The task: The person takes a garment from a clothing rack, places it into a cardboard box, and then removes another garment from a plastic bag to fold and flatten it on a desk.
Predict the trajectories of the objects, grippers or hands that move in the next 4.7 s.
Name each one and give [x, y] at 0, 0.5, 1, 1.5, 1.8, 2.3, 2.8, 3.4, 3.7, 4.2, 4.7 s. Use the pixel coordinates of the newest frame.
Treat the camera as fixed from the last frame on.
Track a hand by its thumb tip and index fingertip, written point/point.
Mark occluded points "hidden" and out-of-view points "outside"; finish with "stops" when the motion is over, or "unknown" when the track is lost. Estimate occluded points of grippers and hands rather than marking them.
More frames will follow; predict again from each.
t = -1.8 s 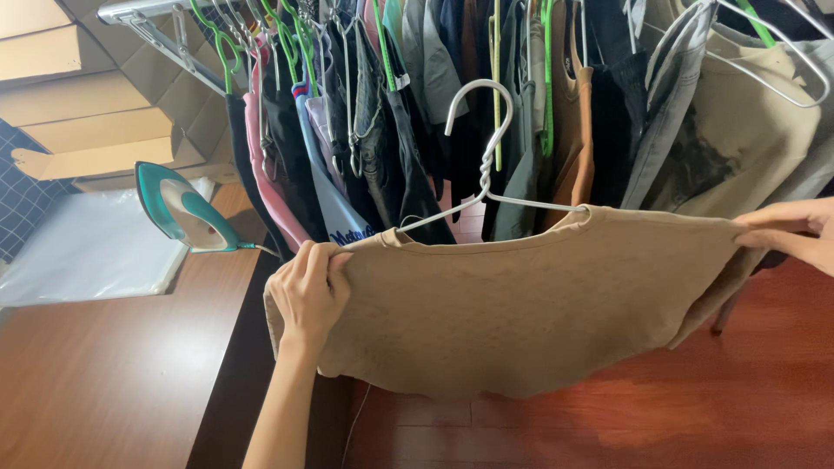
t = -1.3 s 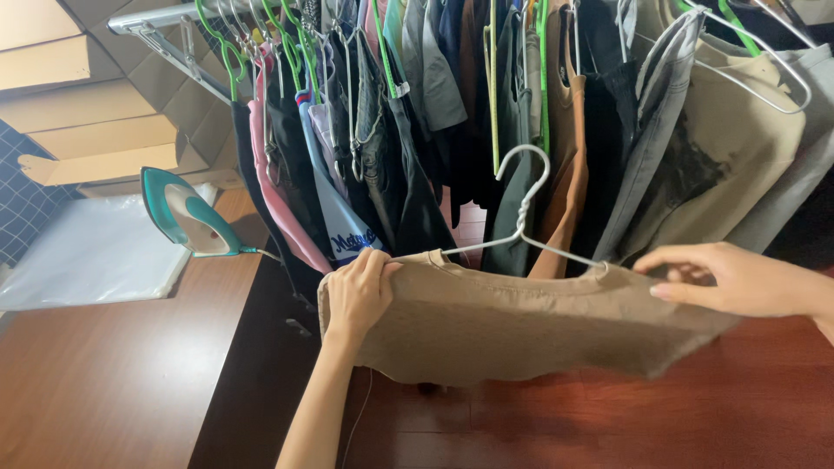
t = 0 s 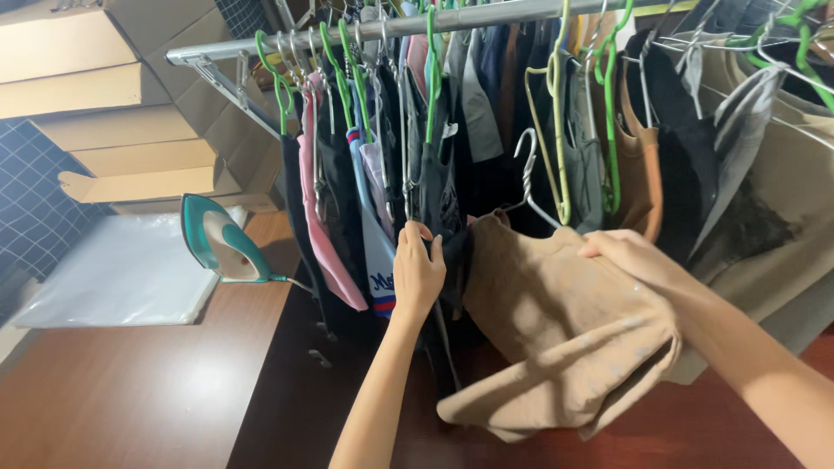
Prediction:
beige shirt on white hanger: [560, 326] [540, 251] [512, 235] [494, 231] [491, 234] [487, 233] [487, 233] [487, 233] hidden hidden hidden
dark grey shirt on green hanger: [440, 221] [431, 222] [456, 211] [462, 210] [462, 211] [451, 232] [440, 239] [420, 304] hidden hidden hidden
left hand: [435, 239]/[427, 239] [450, 245]/[441, 246] [478, 243]/[471, 245] [480, 244]/[473, 246] [479, 244]/[472, 244] [450, 285]/[462, 264] [411, 382]/[422, 367] outside outside unknown
right hand: [583, 253]/[575, 267] [553, 151]/[577, 170] [511, 141]/[517, 156] [480, 150]/[482, 161] [478, 161]/[480, 169] [482, 177]/[488, 155] [426, 266]/[412, 272] [360, 349]/[344, 358] [281, 427]/[263, 445] outside outside

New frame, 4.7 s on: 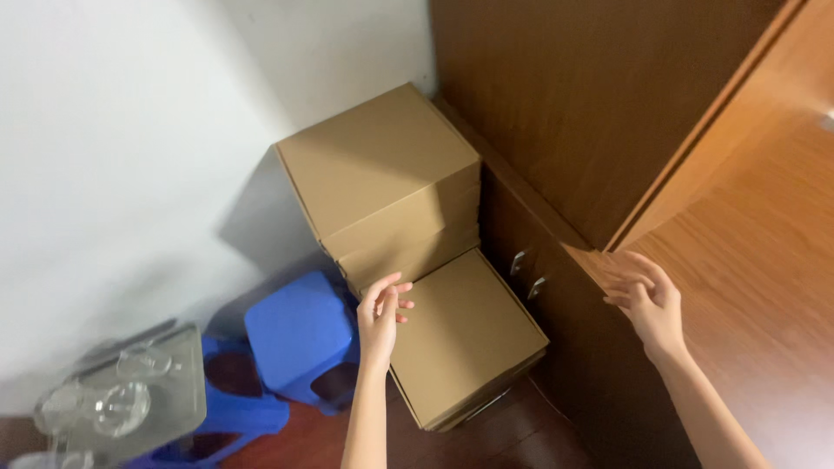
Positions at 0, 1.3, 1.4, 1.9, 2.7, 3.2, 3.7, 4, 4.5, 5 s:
flat cardboard mailer box: [463, 336] [451, 324] [450, 321] [447, 318] [454, 338] [462, 340] [507, 343] [501, 325] [533, 397] outside
left hand: [393, 289]/[400, 276] [410, 408]/[399, 411] [411, 404]/[404, 411] [411, 395]/[413, 405] [398, 441]/[397, 453] outside outside [332, 463]/[339, 459] [319, 438]/[328, 435] outside
right hand: [637, 288]/[623, 254] [520, 325]/[532, 322] [516, 322]/[528, 324] [516, 324]/[528, 328] [550, 342]/[545, 340] [630, 354]/[600, 341] [700, 372]/[667, 347] [692, 393]/[666, 369] outside outside

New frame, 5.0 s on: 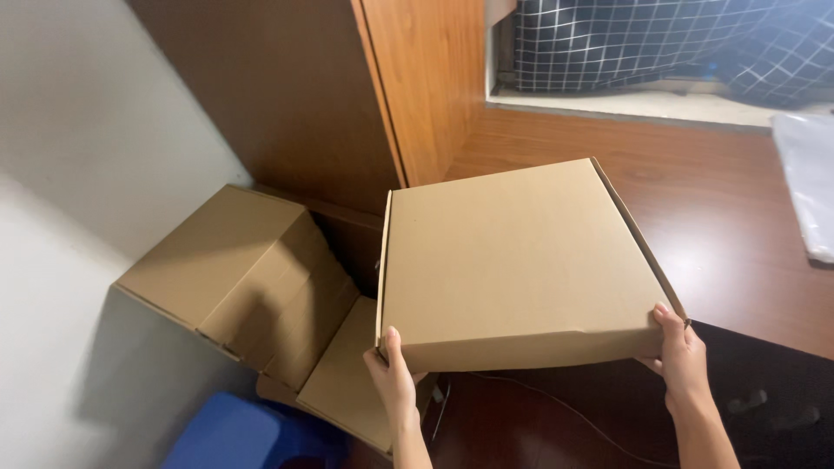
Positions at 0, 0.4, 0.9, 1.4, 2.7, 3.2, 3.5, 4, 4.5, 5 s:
flat cardboard mailer box: [519, 261] [590, 246] [602, 216] [580, 169] [582, 155] stops
left hand: [390, 331]/[392, 344] [465, 287]/[462, 304] [493, 228]/[487, 248] [485, 166]/[480, 183] [488, 156]/[489, 170] [487, 166]/[487, 179] [489, 167]/[485, 180] [489, 168]/[466, 181] [473, 171]/[458, 176] [489, 165]/[474, 172]
right hand: [659, 310]/[650, 314] [743, 303]/[732, 303] [729, 260]/[724, 266] [669, 198]/[667, 208] [670, 185]/[659, 198] [660, 179]/[658, 199] [660, 182]/[658, 204] [663, 188]/[672, 192] [687, 200]/[696, 212] [681, 193]/[670, 203]

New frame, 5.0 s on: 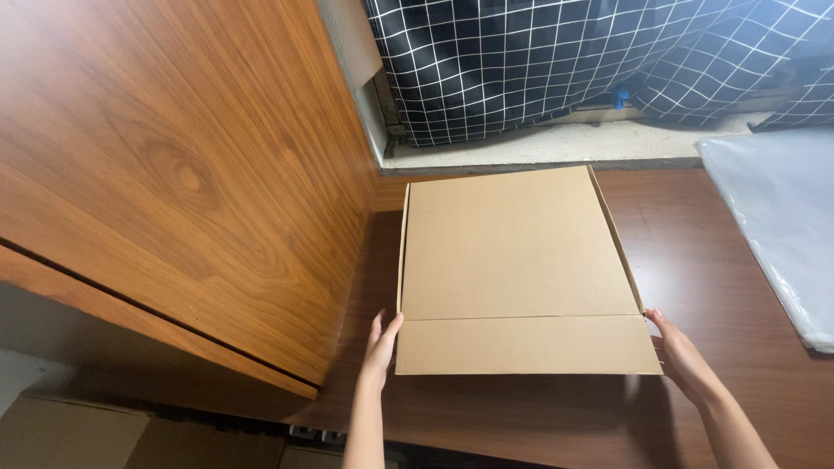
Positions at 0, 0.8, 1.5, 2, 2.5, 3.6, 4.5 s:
flat cardboard mailer box: [516, 263] [517, 260] [520, 257] [508, 160] [497, 159] [472, 188] [472, 188]
black garment in clear plastic bag: hidden hidden [499, 263] [499, 263] [499, 263] [499, 263] [480, 259]
left hand: [401, 314]/[385, 309] [355, 309]/[375, 296] [312, 250]/[359, 214] [338, 123]/[352, 95] [394, 165]/[391, 152] [390, 218]/[377, 203] [410, 256]/[401, 253]
right hand: [655, 312]/[639, 312] [677, 317]/[659, 294] [684, 237]/[664, 218] [669, 95]/[647, 76] [644, 115]/[604, 123] [557, 207]/[560, 188] [539, 243]/[548, 233]

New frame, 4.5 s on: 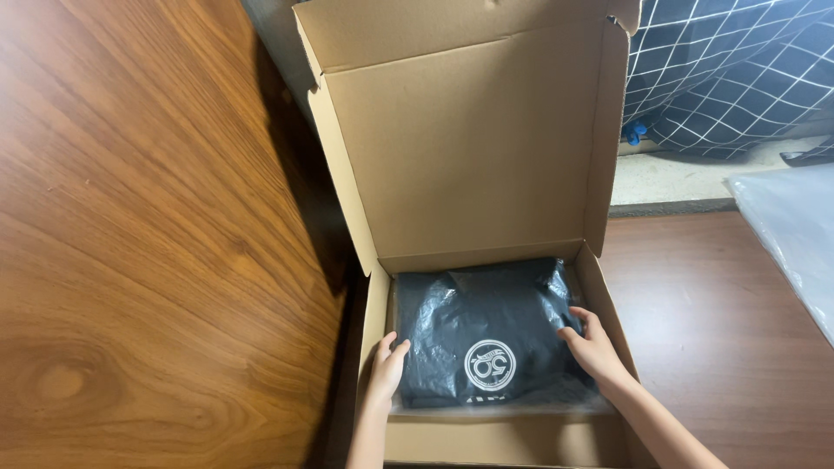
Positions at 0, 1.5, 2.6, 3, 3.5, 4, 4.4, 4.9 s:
black garment in clear plastic bag: [489, 336] [679, 374] [738, 344] [731, 339] [753, 340] [743, 345] stops
left hand: [406, 343]/[395, 333] [541, 348]/[514, 308] [633, 330]/[615, 306] [638, 327]/[606, 302] [542, 356]/[525, 321] [368, 329]/[351, 300] [353, 272]/[334, 246] [387, 273]/[357, 245]
right hand: [563, 330]/[570, 310] outside outside outside outside [741, 281]/[722, 270] [641, 246]/[635, 225] [589, 257]/[614, 224]

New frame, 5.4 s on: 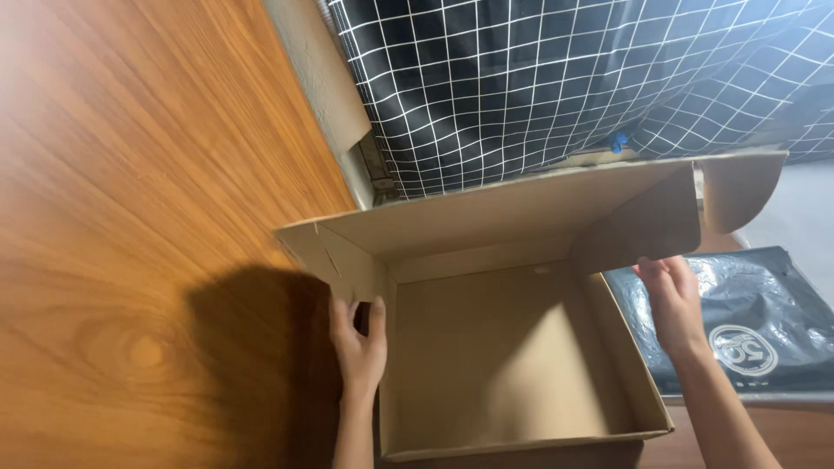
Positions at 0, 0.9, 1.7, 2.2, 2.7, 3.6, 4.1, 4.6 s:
flat cardboard mailer box: [502, 306] [527, 387] [518, 396] [523, 408] [533, 411] [540, 407] [539, 403] [531, 416]
left hand: [376, 301]/[363, 303] outside outside outside outside outside outside outside
right hand: [645, 263]/[635, 258] outside/[706, 397] outside outside/[713, 450] outside/[775, 442] outside/[765, 408] outside/[755, 419] [708, 457]/[688, 434]

